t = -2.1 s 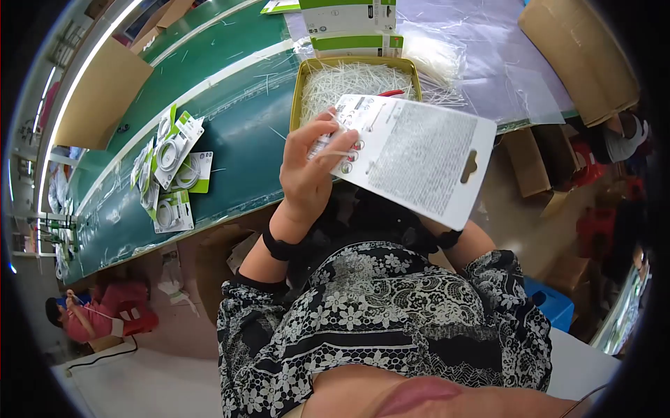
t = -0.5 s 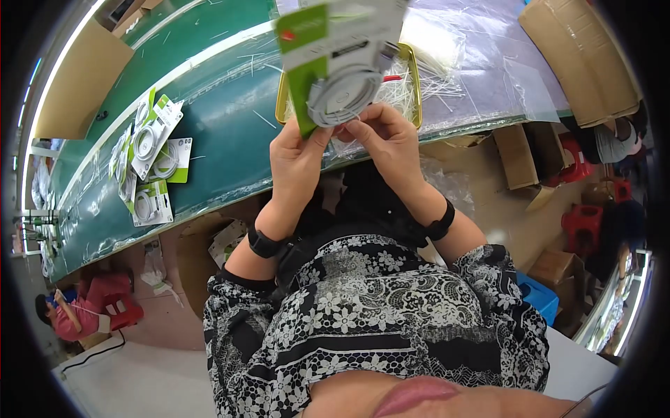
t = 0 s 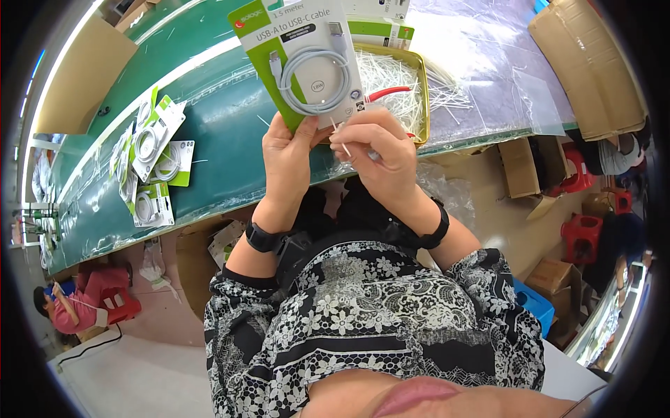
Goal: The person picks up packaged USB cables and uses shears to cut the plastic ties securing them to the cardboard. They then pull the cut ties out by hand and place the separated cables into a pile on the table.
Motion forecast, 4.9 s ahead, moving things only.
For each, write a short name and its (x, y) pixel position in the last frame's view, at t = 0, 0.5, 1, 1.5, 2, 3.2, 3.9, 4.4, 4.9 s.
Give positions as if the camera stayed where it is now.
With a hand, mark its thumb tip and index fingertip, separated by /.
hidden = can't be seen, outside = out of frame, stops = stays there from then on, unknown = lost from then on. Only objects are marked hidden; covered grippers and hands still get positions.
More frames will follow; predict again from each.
green and white carded USB cable: (300, 61) (295, 53) (299, 56) (299, 56) (304, 58) (395, 108) (330, 66) (342, 76) (340, 95)
white plastic zip tie: (341, 139) (338, 123) (338, 102) (339, 107) (335, 113) (310, 108) (337, 142) (339, 147) (346, 165)
left hand: (311, 116)/(312, 101) (311, 118)/(314, 100) (312, 114)/(315, 97) (309, 117)/(308, 97) (308, 119)/(306, 101) (318, 132)/(326, 113) (323, 140)/(318, 118) (329, 135)/(330, 108) (331, 155)/(336, 129)
right hand: (342, 136)/(341, 135) (348, 130)/(346, 120) (356, 108)/(349, 88) (356, 123)/(348, 109) (355, 127)/(346, 114) (361, 137)/(354, 113) (377, 124)/(368, 102) (361, 124)/(348, 102) (362, 155)/(354, 130)

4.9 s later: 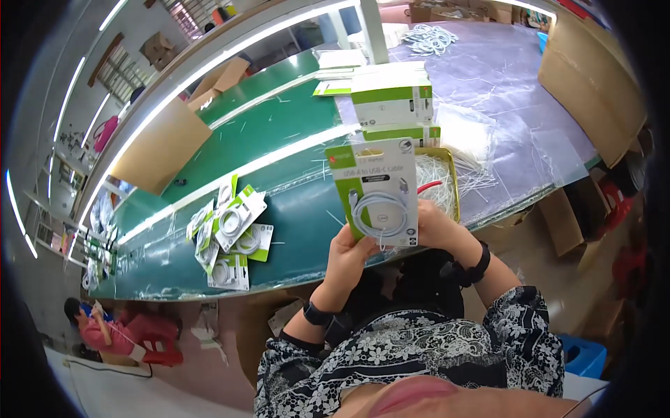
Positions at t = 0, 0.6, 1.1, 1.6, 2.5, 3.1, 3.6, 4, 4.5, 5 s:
green and white carded USB cable: (375, 192) (375, 189) (475, 318) (424, 363) (410, 307) (455, 303) (457, 320) (484, 309) (494, 311) (485, 313)
red-handled metal shears: (426, 189) (426, 189) (426, 189) (426, 189) (426, 189) (426, 189) (426, 189) (426, 189) (426, 189) (466, 286)
left hand: (372, 235)/(374, 217) (374, 227)/(375, 213) (387, 335)/(400, 322) (372, 382)/(391, 370) (385, 350)/(403, 331) (426, 330)/(443, 313) (432, 341)/(449, 323) (457, 336)/(473, 312) (467, 340)/(484, 313) (460, 342)/(476, 314)
right hand: (393, 233)/(386, 216) (393, 230)/(385, 205) (455, 286)/(468, 265) (421, 370)/(436, 355) (408, 351)/(411, 339) (449, 341)/(454, 333) (459, 342)/(463, 338) (474, 347)/(477, 340) (499, 344)/(514, 335) (493, 339)/(509, 325)

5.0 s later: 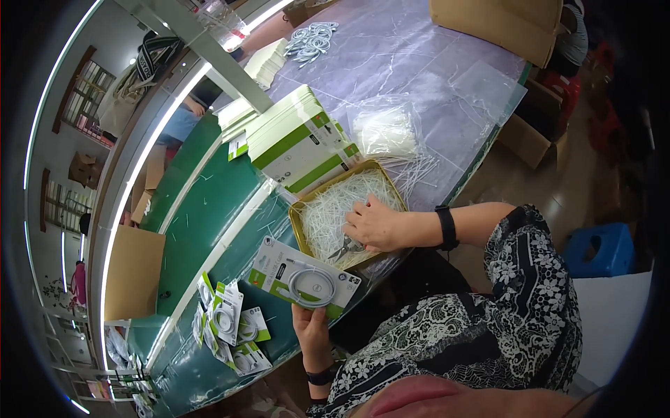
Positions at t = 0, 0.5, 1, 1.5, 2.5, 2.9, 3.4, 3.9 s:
green and white carded USB cable: (301, 278) (267, 263) (254, 244) (245, 244) (258, 252) (265, 247) (253, 247) (276, 229)
red-handled metal shears: (348, 246) (342, 237) (341, 242) (331, 250) (330, 242) (307, 237) (329, 223) (326, 210)
left hand: (322, 306)/(304, 285) (281, 285)/(266, 268) (276, 267)/(259, 253) (277, 265)/(257, 254) (293, 263)/(280, 252) (296, 258)/(289, 247) (274, 258)/(268, 247) (295, 253)/(285, 235)
right hand: (369, 247)/(352, 231) (358, 234)/(327, 217) (350, 263)/(331, 243) (342, 263)/(324, 236) (346, 248)/(325, 225) (315, 246)/(300, 223) (337, 234)/(322, 214) (321, 233)/(311, 209)

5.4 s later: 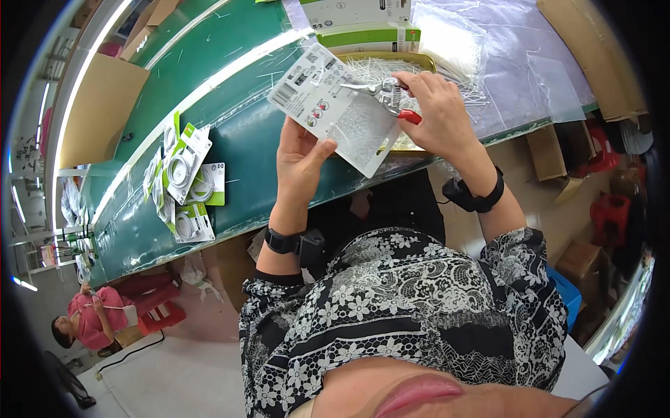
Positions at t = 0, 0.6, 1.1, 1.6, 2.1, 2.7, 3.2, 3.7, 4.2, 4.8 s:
green and white carded USB cable: (337, 108) (353, 114) (348, 111) (351, 114) (247, 220) (268, 315) hidden hidden hidden hidden
red-handled metal shears: (389, 96) (385, 104) (391, 113) (392, 127) (447, 119) (463, 89) (428, 89) (447, 116) (437, 110) (474, 122)
left hand: (335, 141)/(309, 99) (363, 143)/(330, 96) (355, 129)/(323, 88) (358, 131)/(328, 92) (236, 233)/(225, 209) (214, 244)/(183, 238) (98, 213)/(78, 235) (80, 229)/(69, 237) (82, 235)/(69, 244) (207, 185)/(182, 157)
right hand: (408, 111)/(399, 75) (400, 120)/(394, 91) (408, 129)/(402, 99) (410, 143)/(403, 113) (454, 131)/(427, 115) (477, 93)/(437, 82) (450, 94)/(412, 95) (463, 123)/(426, 119) (458, 117)/(417, 109) (491, 132)/(451, 116)

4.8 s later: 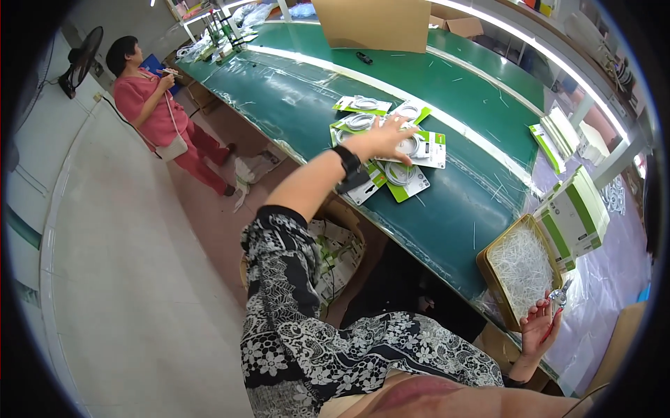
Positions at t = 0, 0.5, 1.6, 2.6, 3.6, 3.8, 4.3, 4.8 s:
green and white carded USB cable: (419, 147) (418, 148) (418, 150) (531, 201) (506, 209) (512, 211) (512, 177) (512, 188)
red-handled metal shears: (556, 301) (557, 299) (560, 301) (545, 274) (530, 219) (526, 227) (579, 234) (530, 183)
left hand: (405, 163)/(412, 128) (414, 170)/(418, 140) (418, 172)/(417, 142) (521, 173)/(540, 200) (497, 213)/(504, 223) (499, 210)/(515, 217) (500, 151)/(526, 172) (511, 177)/(526, 189)
right hand: (559, 311)/(549, 290) (559, 309)/(551, 289) (560, 315)/(555, 290) (535, 274)/(553, 260) (521, 231)/(541, 213) (522, 231)/(539, 217) (559, 226)/(568, 218) (518, 191)/(532, 179)

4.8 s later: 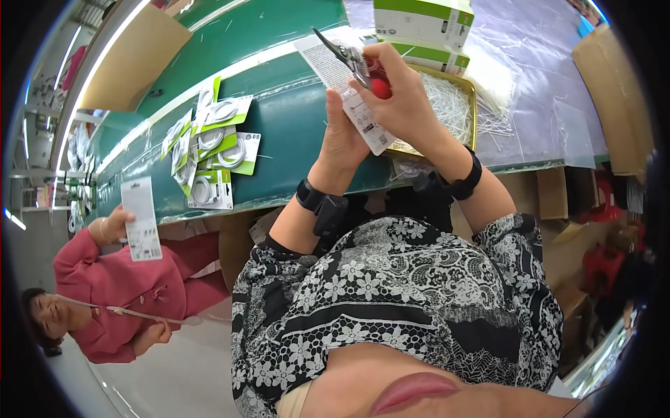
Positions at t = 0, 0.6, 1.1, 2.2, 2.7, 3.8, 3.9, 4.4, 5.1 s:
green and white carded USB cable: (343, 89) (314, 107) (322, 68) (329, 61) (307, 77) (306, 62) (300, 64) (229, 65) (229, 65)
red-handled metal shears: (358, 67) (354, 109) (328, 109) (327, 110) (413, 123) (297, 123) (279, 117) (213, 116) (226, 141)
left hand: (326, 87)/(368, 66) (317, 100)/(362, 81) (319, 69)/(349, 73) (322, 61)/(342, 65) (298, 72)/(320, 66) (307, 74)/(329, 65) (310, 76)/(330, 66) (206, 161)/(223, 132) (175, 146)/(185, 126)
right hand: (353, 89)/(356, 60) (346, 114)/(347, 68) (343, 130)/(344, 104) (347, 127)/(345, 103) (400, 139)/(412, 104) (298, 170)/(278, 144) (285, 161)/(268, 139) (208, 149)/(211, 139) (231, 126)/(223, 179)

